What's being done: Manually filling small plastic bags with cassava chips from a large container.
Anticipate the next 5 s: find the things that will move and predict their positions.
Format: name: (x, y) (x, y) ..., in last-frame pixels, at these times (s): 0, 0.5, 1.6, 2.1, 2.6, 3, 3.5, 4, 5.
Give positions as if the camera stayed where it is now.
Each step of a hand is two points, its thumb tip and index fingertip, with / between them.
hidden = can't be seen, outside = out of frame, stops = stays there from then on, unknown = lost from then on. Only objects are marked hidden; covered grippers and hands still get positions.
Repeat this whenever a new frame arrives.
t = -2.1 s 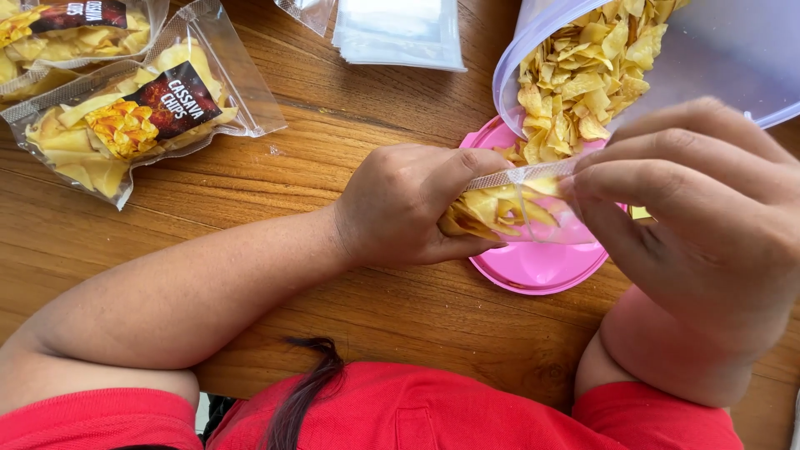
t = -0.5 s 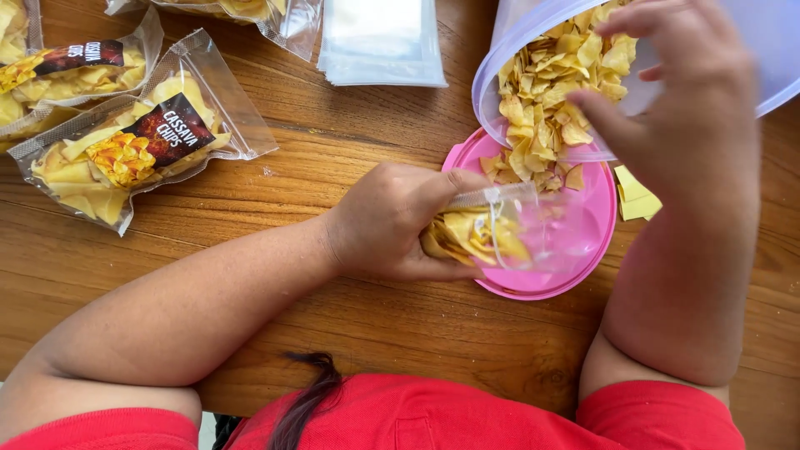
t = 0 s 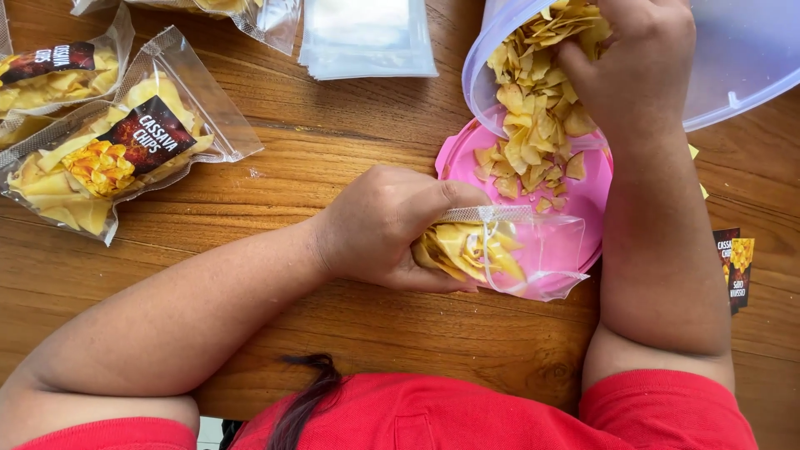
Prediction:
clear unlabeled zip bag of chips: (490, 249) (487, 250) (485, 248) (487, 248) (486, 247) (480, 225) (477, 238) (464, 213) (477, 228)
long thin cassava chip: hidden hidden hidden hidden hidden (560, 226) (499, 220) hidden hidden
left hand: (472, 286)/(484, 202) (474, 294)/(486, 207) (472, 289)/(484, 203) (472, 286)/(484, 202) (474, 289)/(485, 204) (473, 269)/(467, 181) (475, 279)/(478, 188) (472, 263)/(463, 178) (469, 291)/(473, 188)
right hand: (574, 42)/(587, 20) (559, 31)/outside (580, 13)/(592, 14) outside/(630, 5) outside/(647, 6) (612, 222)/(619, 200) (522, 225)/(534, 216) (482, 191)/(533, 220) (593, 174)/(574, 169)

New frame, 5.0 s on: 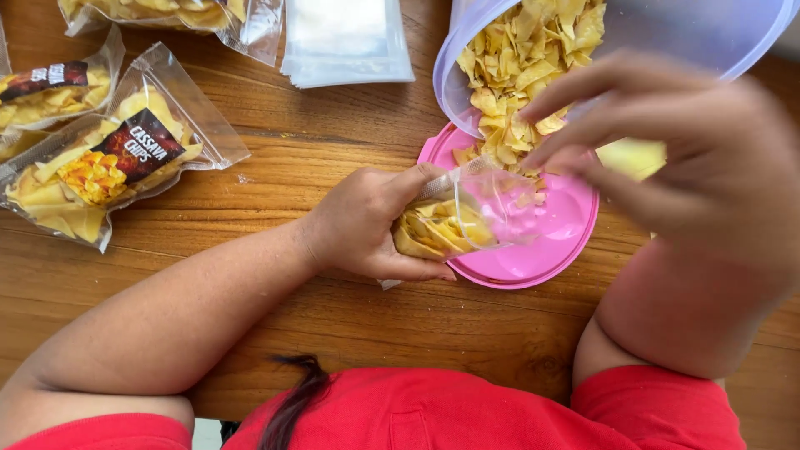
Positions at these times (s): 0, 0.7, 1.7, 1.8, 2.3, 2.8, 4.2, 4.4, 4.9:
clear unlabeled zip bag of chips: (454, 219) (455, 229) (444, 235) (443, 236) (443, 229) (441, 191) (432, 201) (444, 212) (433, 205)
curled golden cassava chip: hidden hidden hidden hidden (525, 56) (557, 87) hidden hidden hidden
left hand: (448, 280)/(449, 180) (445, 283)/(449, 189) (439, 289)/(450, 198) (439, 288)/(447, 200) (439, 284)/(444, 194) (446, 246)/(426, 155) (447, 230)/(430, 157) (450, 235)/(441, 164) (450, 234)/(434, 159)
right hand: (550, 158)/(534, 155) (548, 44)/(548, 32) (534, 105)/(526, 82) (536, 89)/(526, 80) (539, 66)/(546, 52) (543, 103)/(618, 40) (430, 184)/(462, 186) (470, 194)/(496, 208) (430, 178)/(456, 187)

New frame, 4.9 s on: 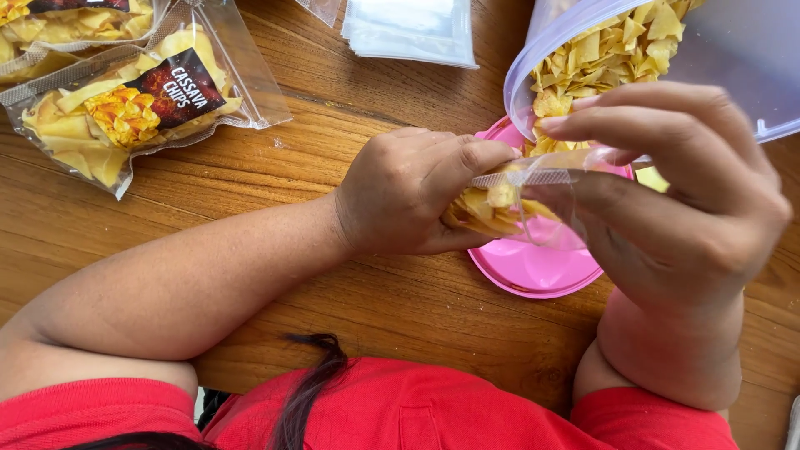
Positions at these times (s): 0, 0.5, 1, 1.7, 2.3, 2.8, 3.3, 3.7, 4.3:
clear unlabeled zip bag of chips: (510, 202) (506, 227) (510, 200) (518, 232) (514, 229) (516, 230) (515, 216) (514, 209) (501, 214)
pale flat cassava chip: hidden hidden hidden hidden hidden hidden hidden (632, 23) (533, 206)
left hand: (510, 235)/(512, 154) (512, 248)/(515, 175) (515, 236)/(514, 146) (500, 262)/(513, 186) (496, 257)/(516, 185) (497, 258)/(511, 182) (498, 249)/(507, 171) stops
right hand: (532, 175)/(548, 189) (531, 217)/(549, 223) (539, 182)/(534, 180) (556, 28)/(587, 14) (597, 8)/outside (604, 15)/(622, 5) outside/(656, 30) (637, 28)/(653, 36) (560, 160)/(569, 199)

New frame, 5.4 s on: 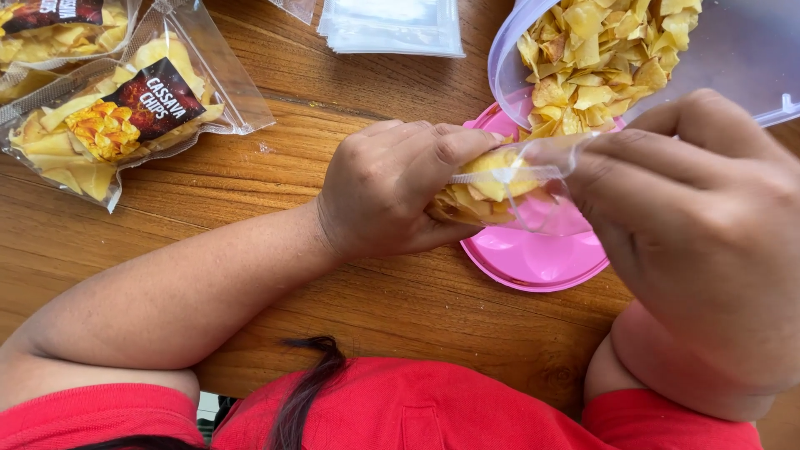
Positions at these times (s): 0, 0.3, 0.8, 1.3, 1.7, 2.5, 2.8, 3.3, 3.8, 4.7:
clear unlabeled zip bag of chips: (502, 188) (484, 159) (476, 174) (482, 186) (486, 198) (475, 212) (462, 215) (448, 193) (463, 130) (434, 129)
left hand: (501, 224)/(494, 139) (492, 222)/(476, 124) (486, 237)/(476, 152) (482, 252)/(484, 138) (482, 261)/(487, 154) (479, 255)/(491, 149) (476, 255)/(499, 149) (459, 247)/(482, 115) (473, 179)/(468, 44) (476, 148)/(472, 62)
right hand: (544, 158)/(561, 163) (543, 144)/(554, 135) (557, 177)/(530, 177) (546, 141)/(556, 127) (519, 163)/(516, 171) (486, 179)/(476, 178) (473, 173)/(466, 189) (458, 157)/(444, 154) (516, 165)/(519, 124) (459, 208)/(425, 151)

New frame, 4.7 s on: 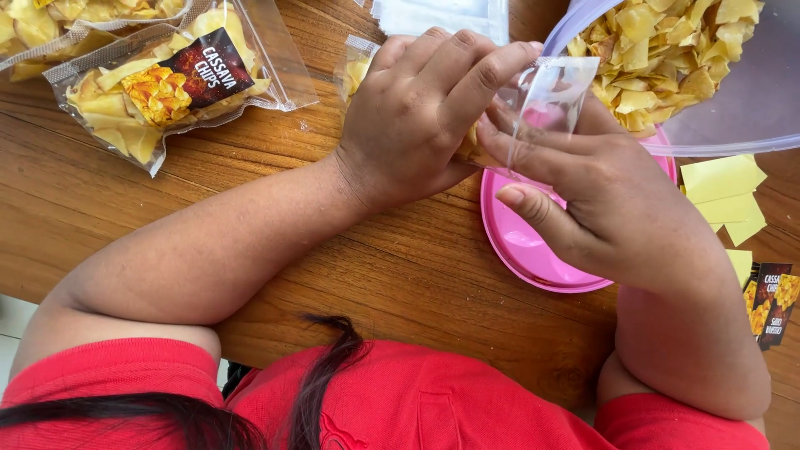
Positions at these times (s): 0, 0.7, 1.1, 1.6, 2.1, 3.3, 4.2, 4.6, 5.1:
clear unlabeled zip bag of chips: (488, 110) (515, 123) (529, 186) (528, 189) (528, 186) (537, 181) (538, 185) (535, 188) (542, 203)
yellow cassava chip slice: hidden hidden hidden hidden hidden outside (730, 5) (743, 10) (600, 191)
left hand: (525, 133)/(535, 44) (544, 214)/(561, 73) (514, 247)/(564, 145) (510, 249)/(549, 144) (510, 245)/(542, 141) (506, 253)/(534, 126) (523, 250)/(531, 133) (522, 249)/(525, 128) (522, 267)/(545, 151)
right hand: (506, 191)/(476, 132) (540, 193)/(510, 158) (721, 51)/(708, 39) (646, 36)/outside outside outside outside outside/(754, 18) (637, 188)/(637, 169)

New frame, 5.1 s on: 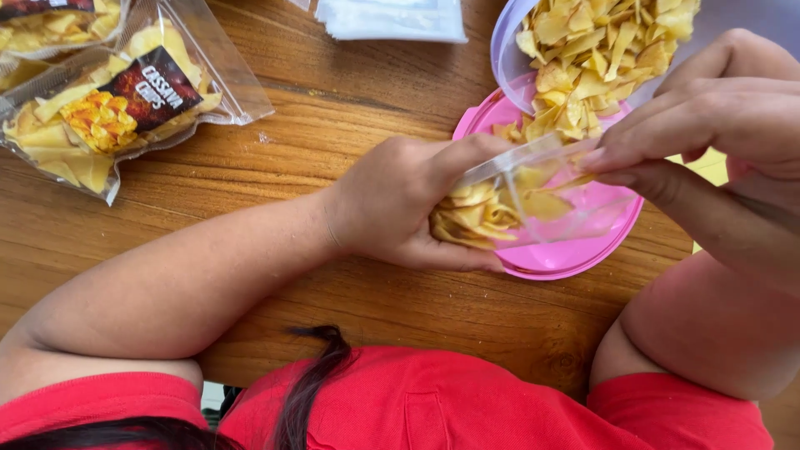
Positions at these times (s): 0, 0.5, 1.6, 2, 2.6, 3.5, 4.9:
clear unlabeled zip bag of chips: (506, 200) (479, 193) (467, 186) (468, 171) (466, 168) stops
left hand: (494, 265)/(502, 147) (478, 254)/(500, 139) (466, 222)/(483, 175) (457, 195)/(488, 143) (456, 193)/(481, 144) (458, 191)/(483, 142) (458, 192)/(491, 133)
right hand: (596, 177)/(593, 157) (536, 206)/(536, 192) (586, 164)/(592, 133) (580, 150)/(567, 82) (619, 31)/(642, 38) (637, 45)/(666, 24) (633, 96)/(617, 77)

